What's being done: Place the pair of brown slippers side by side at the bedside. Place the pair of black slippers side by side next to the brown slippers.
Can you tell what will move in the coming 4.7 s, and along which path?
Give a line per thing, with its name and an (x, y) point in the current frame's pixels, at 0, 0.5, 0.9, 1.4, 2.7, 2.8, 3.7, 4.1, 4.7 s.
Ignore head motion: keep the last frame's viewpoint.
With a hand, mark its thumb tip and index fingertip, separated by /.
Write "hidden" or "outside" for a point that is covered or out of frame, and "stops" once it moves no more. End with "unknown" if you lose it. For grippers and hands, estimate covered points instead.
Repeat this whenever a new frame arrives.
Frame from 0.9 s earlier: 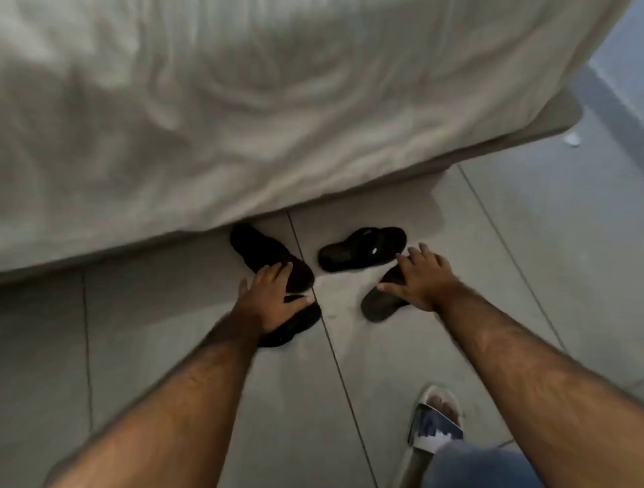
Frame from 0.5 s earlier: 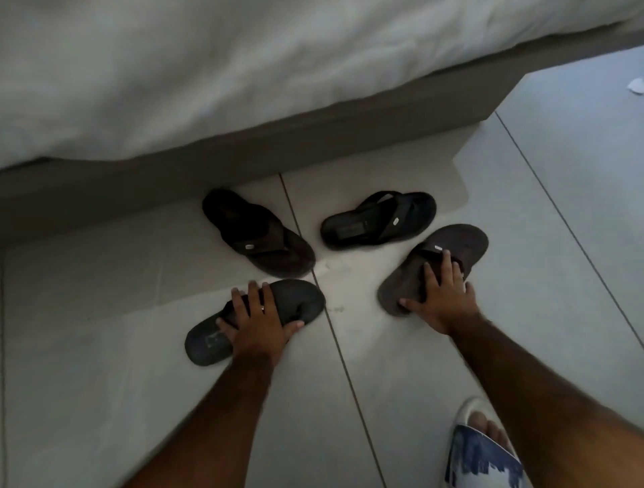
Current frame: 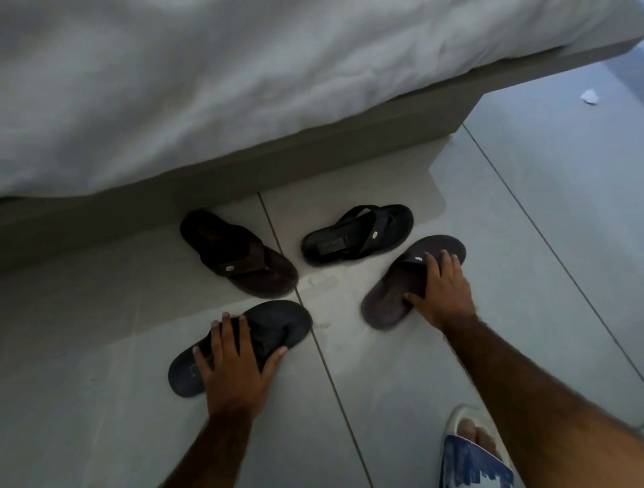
brown slipper: (240, 255) (240, 255) (240, 255) (241, 253) (183, 287) (183, 282) (187, 303) stops
brown slipper: (413, 281) (405, 293) (371, 307) (328, 322) (226, 271) (228, 269) (240, 282) stops
black slipper: (240, 346) (253, 367) (265, 383) (265, 383) (265, 383) (265, 383) (265, 383) (268, 393) (319, 321)
black slipper: (357, 234) (357, 234) (357, 234) (357, 234) (357, 234) (357, 234) (357, 234) (357, 234) (419, 261)
left hand: (282, 345)/(242, 320) (290, 375)/(256, 341) (287, 316)/(253, 287) (257, 266)/(240, 252) (195, 301)/(185, 270) (195, 296)/(187, 266) (219, 321)/(196, 300) (313, 436)/(289, 397) (347, 326)/(326, 291)
right hand: (406, 295)/(430, 255) (392, 313)/(421, 272) (373, 314)/(388, 287) (356, 308)/(355, 307) (238, 299)/(235, 263) (238, 302)/(231, 261) (264, 305)/(256, 262) (353, 260)/(358, 232) (423, 287)/(428, 262)

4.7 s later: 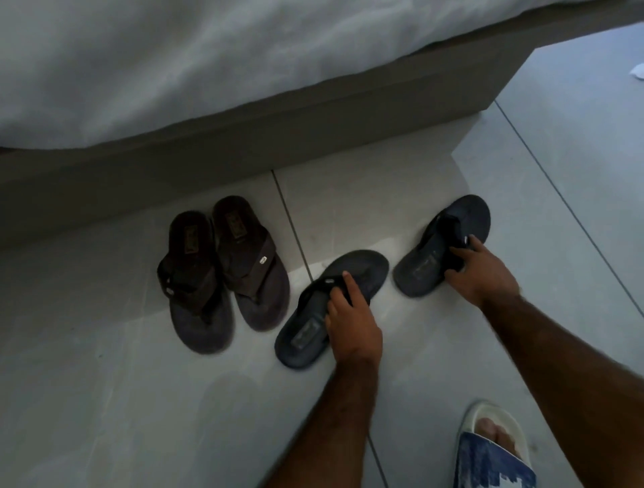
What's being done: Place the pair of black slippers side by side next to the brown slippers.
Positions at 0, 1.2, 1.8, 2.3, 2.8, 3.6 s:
black slipper: (331, 307) (353, 221) (388, 193) (386, 200) (393, 196) (399, 221)
black slipper: (442, 246) (382, 267) (357, 233) (332, 221) (347, 209) (355, 237)
left hand: (362, 311)/(340, 273) (391, 293)/(370, 273) (391, 237)/(348, 214) (355, 249)/(346, 214) (377, 238)/(360, 201) (392, 255)/(369, 212)
right hand: (446, 273)/(451, 247) (402, 227)/(385, 190) (401, 234)/(404, 210) (379, 238)/(394, 204) (386, 216)/(393, 201) (394, 239)/(420, 197)

